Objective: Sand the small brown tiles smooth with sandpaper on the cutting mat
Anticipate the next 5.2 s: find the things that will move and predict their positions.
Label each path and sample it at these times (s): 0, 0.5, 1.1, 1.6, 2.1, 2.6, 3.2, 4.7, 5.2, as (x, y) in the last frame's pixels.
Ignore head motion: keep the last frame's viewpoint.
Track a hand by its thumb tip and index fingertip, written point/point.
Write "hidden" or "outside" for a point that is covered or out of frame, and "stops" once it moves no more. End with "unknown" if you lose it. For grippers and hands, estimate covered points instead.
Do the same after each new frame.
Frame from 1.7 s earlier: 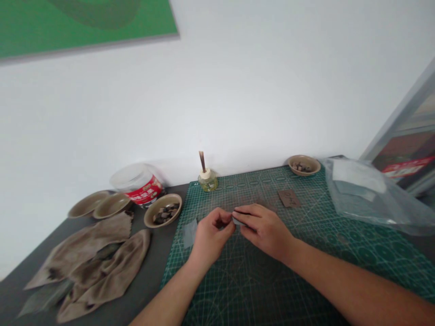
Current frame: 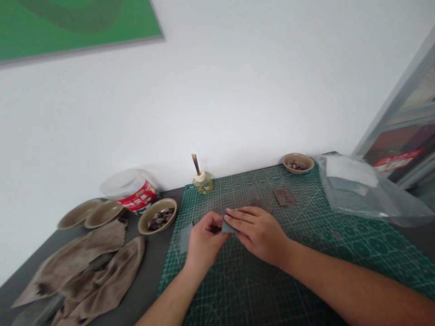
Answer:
small brown tile: hidden hidden hidden (223, 219) (234, 221) (246, 224) (245, 242) (247, 242) (242, 240)
grey sandpaper square: (229, 226) (230, 224) (230, 223) (236, 233) (237, 240) (241, 242) (232, 245) stops
left hand: (230, 229)/(226, 230) (230, 227)/(225, 228) (230, 226)/(226, 226) (225, 222)/(219, 223) (236, 226)/(229, 228) (240, 252)/(246, 239) (235, 252)/(237, 241) (235, 257)/(234, 241) (236, 259)/(233, 242)
right hand: (237, 230)/(223, 218) (237, 230)/(223, 217) (239, 229)/(227, 214) (235, 237)/(237, 241) (235, 236)/(231, 222) (247, 233)/(242, 226) (247, 250)/(245, 246) (242, 250)/(239, 246) (244, 246)/(241, 243)

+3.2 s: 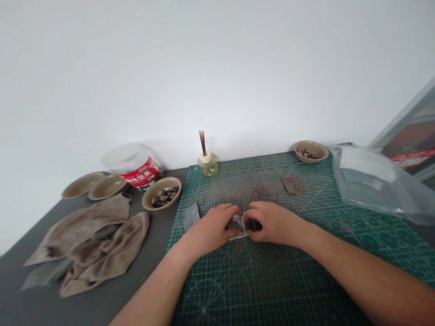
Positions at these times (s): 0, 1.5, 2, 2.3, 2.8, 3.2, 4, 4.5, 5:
small brown tile: (250, 225) (252, 225) (247, 222) (247, 223) (250, 217) (245, 225) (249, 224) (250, 216) (253, 219)
right hand: (252, 233)/(250, 228) (247, 232)/(244, 228) (249, 229)/(246, 225) (245, 229)/(244, 225) (244, 228)/(246, 222) (244, 230)/(245, 224) (247, 229)/(247, 225) (247, 223)/(247, 220) (249, 226)/(248, 222)

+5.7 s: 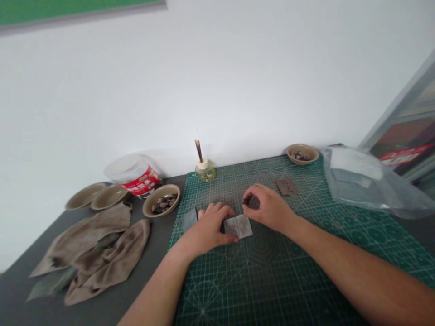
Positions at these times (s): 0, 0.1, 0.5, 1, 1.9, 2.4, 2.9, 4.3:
small brown tile: (246, 201) (247, 199) (254, 192) (257, 191) (256, 192) (256, 193) (254, 194) (233, 202)
grey sandpaper square: (239, 227) (239, 227) (245, 235) (244, 242) (233, 211) stops
grey sandpaper square: (190, 220) (190, 220) (190, 220) (190, 220) (191, 221) (195, 213) (197, 220) (243, 240)
left hand: (237, 242)/(236, 221) (237, 241)/(236, 223) (240, 242)/(247, 217) (241, 249)/(247, 247) (194, 232)/(196, 213) (200, 221)/(195, 203) (203, 225)/(205, 220) (236, 209)/(238, 203)
right hand: (247, 206)/(245, 201) (247, 204)/(247, 199) (254, 197)/(254, 192) (256, 195)/(257, 191) (255, 197)/(255, 193) (254, 198)/(254, 194) (253, 200)/(253, 196) (249, 254)/(244, 228)

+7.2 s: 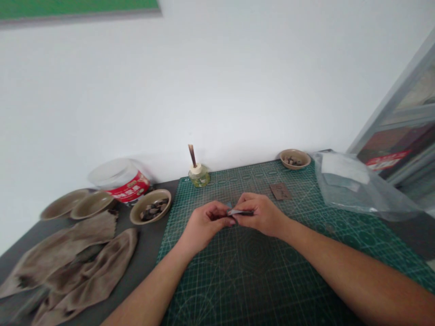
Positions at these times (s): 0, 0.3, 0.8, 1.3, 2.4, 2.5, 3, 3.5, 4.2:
small brown tile: (228, 216) (229, 216) (228, 217) (227, 219) (230, 213) (229, 209) (227, 210) (223, 208) (222, 203)
grey sandpaper square: (239, 213) (240, 212) (238, 214) (239, 217) (242, 210) (245, 205) (237, 209) (230, 212) (232, 205)
left hand: (234, 222)/(231, 215) (234, 222)/(231, 215) (234, 224)/(231, 218) (235, 226)/(231, 219) (234, 222)/(228, 214) (232, 217)/(225, 211) (231, 212)/(227, 213) (228, 213)/(224, 216) (224, 209)/(218, 210)
right hand: (235, 221)/(231, 219) (235, 220)/(232, 219) (234, 223)/(230, 220) (235, 224)/(231, 223) (238, 216)/(239, 218) (240, 210)/(244, 214) (236, 213)/(229, 208) (236, 215)/(223, 204) (238, 212)/(226, 200)

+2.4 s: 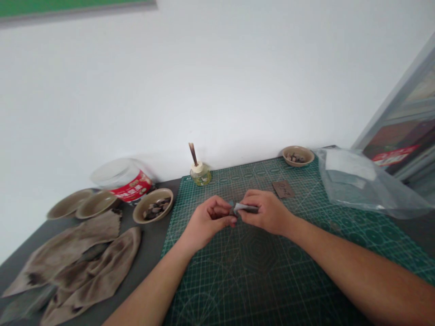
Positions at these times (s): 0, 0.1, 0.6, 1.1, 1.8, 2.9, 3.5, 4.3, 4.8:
small brown tile: (232, 212) (231, 207) (229, 208) (225, 207) (224, 202) (225, 201) hidden hidden (223, 205)
grey sandpaper square: (245, 208) (247, 203) (239, 208) (232, 211) (234, 204) (245, 200) (231, 211) (236, 206) (239, 203)
left hand: (236, 221)/(230, 212) (234, 216)/(227, 209) (233, 211)/(229, 211) (230, 212)/(226, 214) (226, 207)/(220, 208) (228, 209)/(225, 200) (230, 211)/(226, 216) (230, 211)/(226, 215) (228, 210)/(221, 211)
right hand: (240, 215)/(242, 217) (243, 209)/(247, 213) (238, 212)/(231, 207) (238, 214)/(225, 203) (240, 210)/(228, 198) (245, 206)/(234, 194) (235, 216)/(225, 205) (235, 217)/(226, 207) (241, 208)/(232, 198)

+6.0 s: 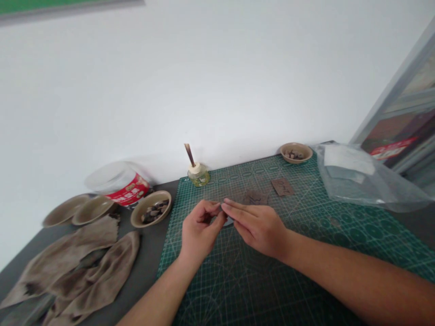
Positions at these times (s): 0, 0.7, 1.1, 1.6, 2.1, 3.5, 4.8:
small brown tile: (220, 207) (220, 206) (221, 207) (223, 206) (222, 208) (232, 208) (260, 244)
grey sandpaper square: hidden hidden hidden hidden hidden (250, 246) (250, 260)
left hand: (224, 212)/(219, 217) (225, 211)/(220, 216) (224, 212)/(219, 215) (226, 211)/(220, 216) (226, 212)/(222, 215) (235, 217)/(226, 215) (250, 265)/(257, 251)
right hand: (238, 219)/(222, 205) (237, 219)/(222, 205) (237, 218)/(223, 205) (238, 213)/(224, 202) (237, 217)/(223, 203) (238, 227)/(232, 209) (260, 254)/(257, 245)

